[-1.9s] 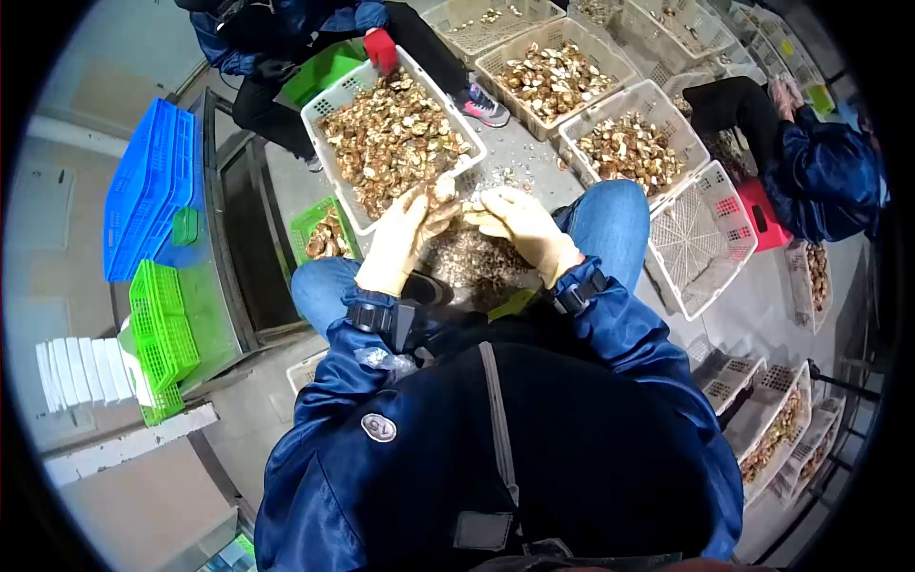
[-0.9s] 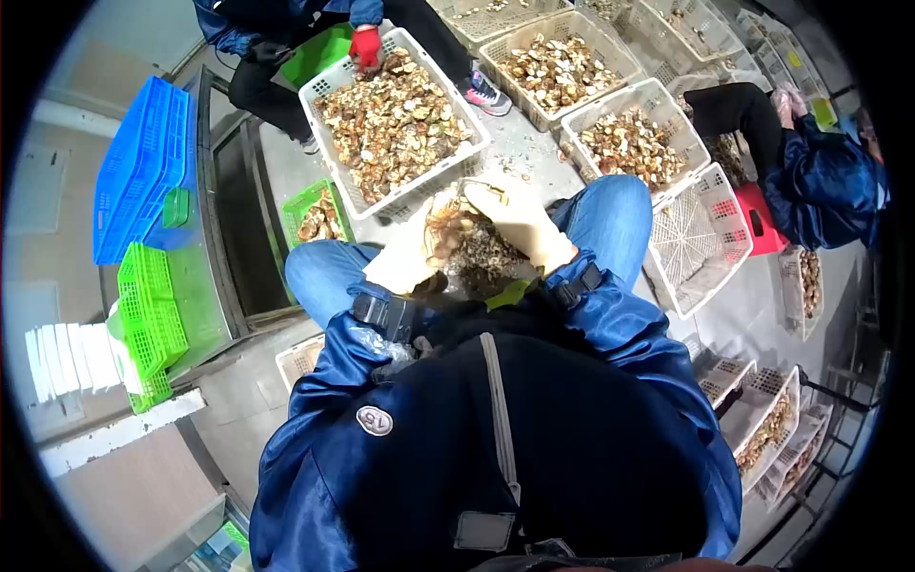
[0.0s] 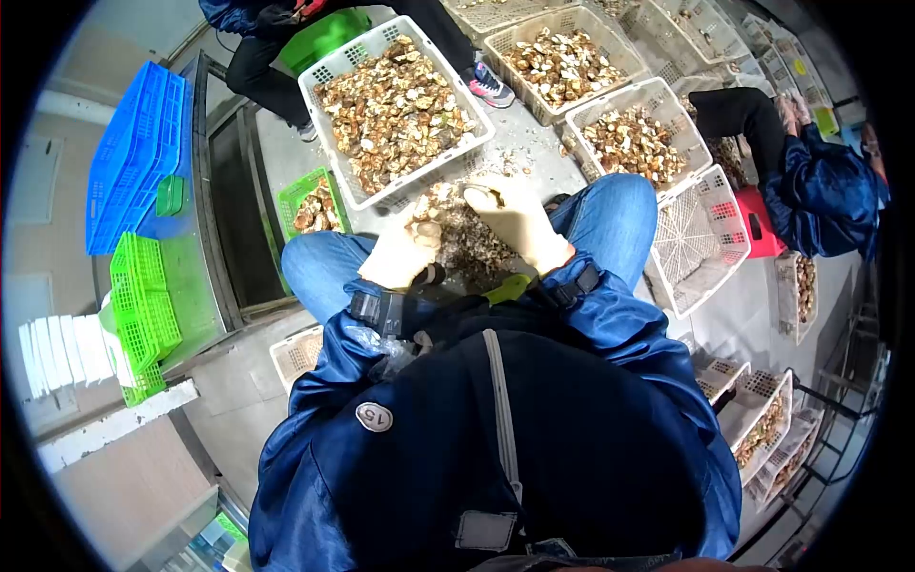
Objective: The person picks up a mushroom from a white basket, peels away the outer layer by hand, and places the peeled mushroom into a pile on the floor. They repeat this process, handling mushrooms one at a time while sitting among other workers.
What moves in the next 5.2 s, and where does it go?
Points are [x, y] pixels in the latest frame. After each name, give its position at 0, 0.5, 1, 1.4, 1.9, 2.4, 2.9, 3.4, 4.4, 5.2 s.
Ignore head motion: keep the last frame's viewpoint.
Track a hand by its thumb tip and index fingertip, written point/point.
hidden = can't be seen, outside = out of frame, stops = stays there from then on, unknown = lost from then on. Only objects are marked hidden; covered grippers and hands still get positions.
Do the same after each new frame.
handful of brown-and-white mushrooms: [429, 219] [441, 213] [434, 196] [430, 197] [445, 197] [440, 194] [435, 218] [437, 234] [444, 197] hidden
left hand: [415, 200]/[431, 200] [430, 191]/[449, 188] [437, 197]/[435, 176] [437, 206]/[429, 178] [449, 208]/[449, 183] [445, 206]/[444, 178] [426, 198]/[441, 208] [446, 212]/[449, 229] [441, 169]/[451, 175] [358, 165]/[363, 161]
right hand: [471, 198]/[469, 187] [475, 201]/[474, 194] [467, 207]/[468, 204] [460, 207]/[460, 191] [474, 203]/[468, 197] [477, 206]/[466, 196] [470, 212]/[464, 192] [471, 225]/[473, 215] [494, 181]/[493, 182] [483, 217]/[488, 217]

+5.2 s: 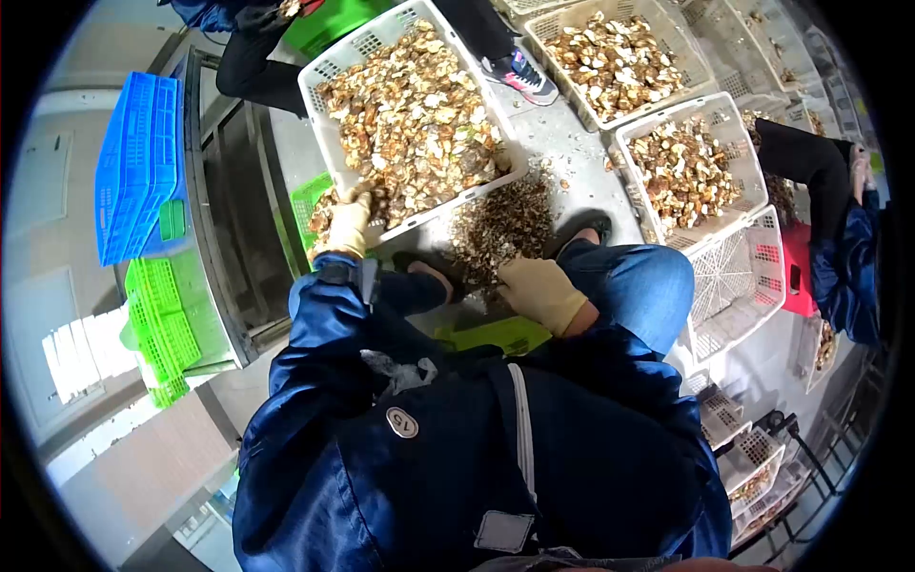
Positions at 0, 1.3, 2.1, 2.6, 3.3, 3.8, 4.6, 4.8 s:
handful of brown-and-white mushrooms: hidden hidden [424, 146] [445, 261] [457, 309] [454, 304] [420, 269] [421, 252]
small paring knife: hidden hidden hidden [485, 273] [487, 314] [498, 290] [524, 260] [524, 272]
left hand: [367, 191]/[374, 185] [458, 124]/[436, 94] [426, 163]/[421, 139] [406, 247]/[443, 236] [428, 308]/[466, 282] [466, 335]/[452, 257] [415, 286]/[424, 246] [423, 263]/[419, 235]
right hand: [503, 287]/[509, 284] [506, 288]/[504, 284] [501, 273]/[502, 270] [474, 289]/[475, 265] [482, 332]/[487, 307] [494, 307]/[496, 288] [525, 276]/[525, 270] [520, 282]/[525, 272]

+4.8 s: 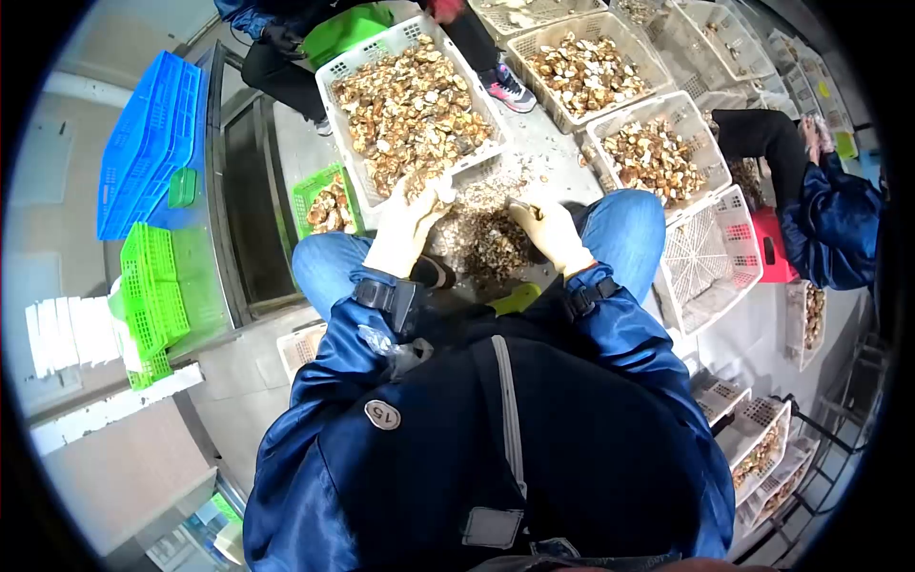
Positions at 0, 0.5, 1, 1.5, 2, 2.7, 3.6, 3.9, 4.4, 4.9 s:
handful of brown-and-white mushrooms: hidden hidden hidden hidden hidden [439, 213] [455, 245] [458, 246] [465, 249] [455, 245]
small paring knife: [515, 204] [520, 204] [507, 226] [494, 246] [488, 230] [478, 204] hidden hidden hidden hidden
left hand: [430, 191]/[425, 176] [432, 188]/[437, 169] [504, 125]/[511, 118] [448, 148]/[449, 142] [461, 103]/[456, 93] [443, 211]/[447, 196] [465, 261]/[457, 229] [468, 264]/[462, 227] [469, 269]/[473, 230] [462, 258]/[457, 224]
right hand: [512, 211]/[515, 207] [520, 211]/[521, 205] [502, 238]/[507, 238] [499, 251]/[503, 248] [494, 249]/[497, 249] [484, 212]/[483, 202] [496, 246]/[498, 247] [500, 243]/[501, 243] [497, 241]/[497, 237] [499, 242]/[492, 235]

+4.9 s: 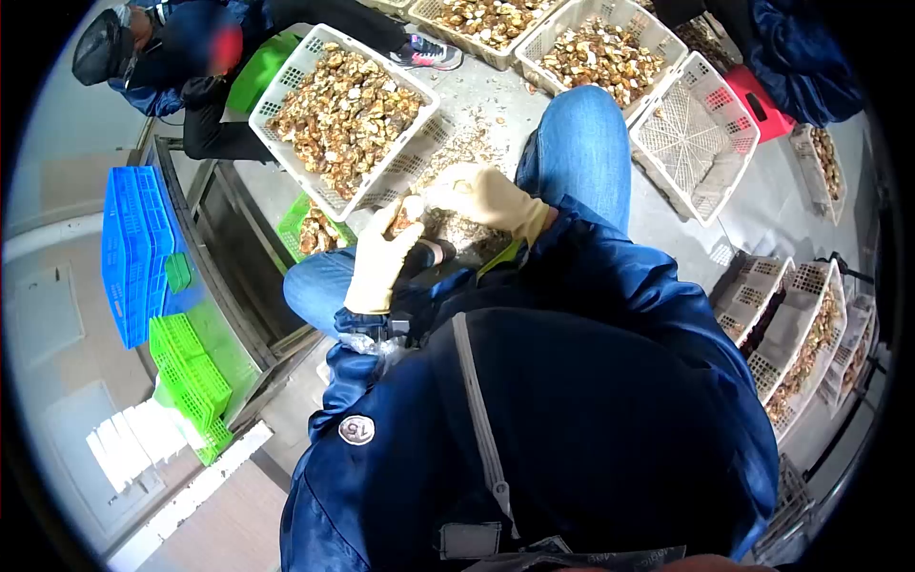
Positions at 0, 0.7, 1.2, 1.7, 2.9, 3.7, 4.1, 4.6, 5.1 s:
handful of brown-and-white mushrooms: [407, 217] [413, 235] [416, 241] [413, 238] [420, 236] [414, 231] stops
left hand: [418, 227]/[403, 198] [396, 218]/[413, 226] [405, 220]/[425, 228] [398, 215]/[415, 228] [405, 214]/[416, 208] [395, 205]/[419, 224] [398, 214]/[416, 222] [387, 213]/[407, 222] [386, 210]/[411, 224]
right hand: [437, 197]/[432, 193] [434, 198]/[433, 195] [434, 207]/[437, 204] [437, 202]/[445, 207] [431, 205]/[445, 211] [429, 202]/[438, 206] [434, 206]/[435, 203] [427, 219]/[421, 205] [427, 214]/[435, 215]

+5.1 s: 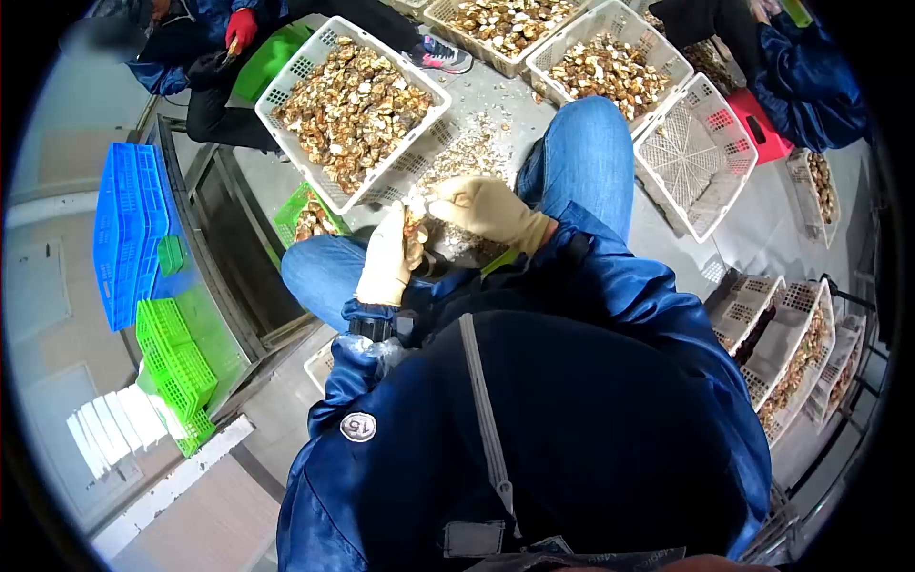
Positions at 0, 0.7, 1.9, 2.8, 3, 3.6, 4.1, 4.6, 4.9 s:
handful of brown-and-white mushrooms: [415, 230] [415, 222] [479, 67] hidden hidden hidden hidden hidden hidden
handful of brown-and-white mushrooms: hidden hidden hidden hidden hidden [394, 151] [398, 190] [411, 195] [410, 198]
left hand: [395, 203]/[419, 219] [403, 191]/[417, 222] [467, 50]/[478, 44] [406, 107]/[402, 95] [426, 107]/[414, 96] [385, 154]/[387, 142] [409, 194]/[398, 180] [424, 203]/[409, 182] [424, 210]/[407, 185]
right hand: [438, 209]/[445, 212] [439, 188]/[448, 200] [453, 187]/[457, 182] [435, 194]/[442, 193] [438, 194]/[444, 193] [429, 159]/[431, 156] [432, 177]/[433, 176] [448, 180]/[448, 175] [443, 186]/[445, 181]

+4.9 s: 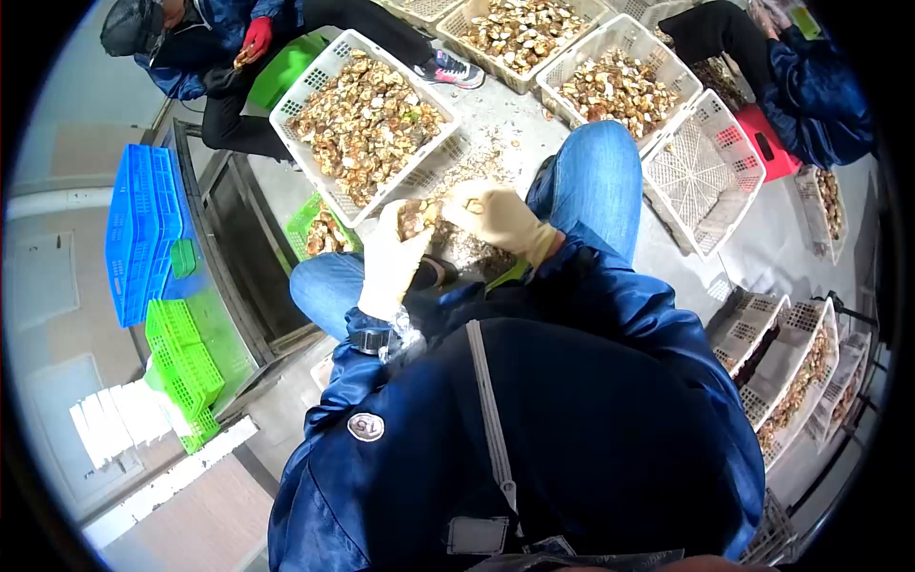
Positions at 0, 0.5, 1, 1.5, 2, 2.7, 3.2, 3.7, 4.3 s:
left hand: [431, 229]/[415, 204] [421, 231]/[418, 212] [422, 234]/[428, 219] [427, 245]/[434, 231] [423, 234]/[420, 220] [420, 234]/[416, 220] [419, 238]/[414, 223] [425, 228]/[416, 212] [411, 221]/[418, 217]

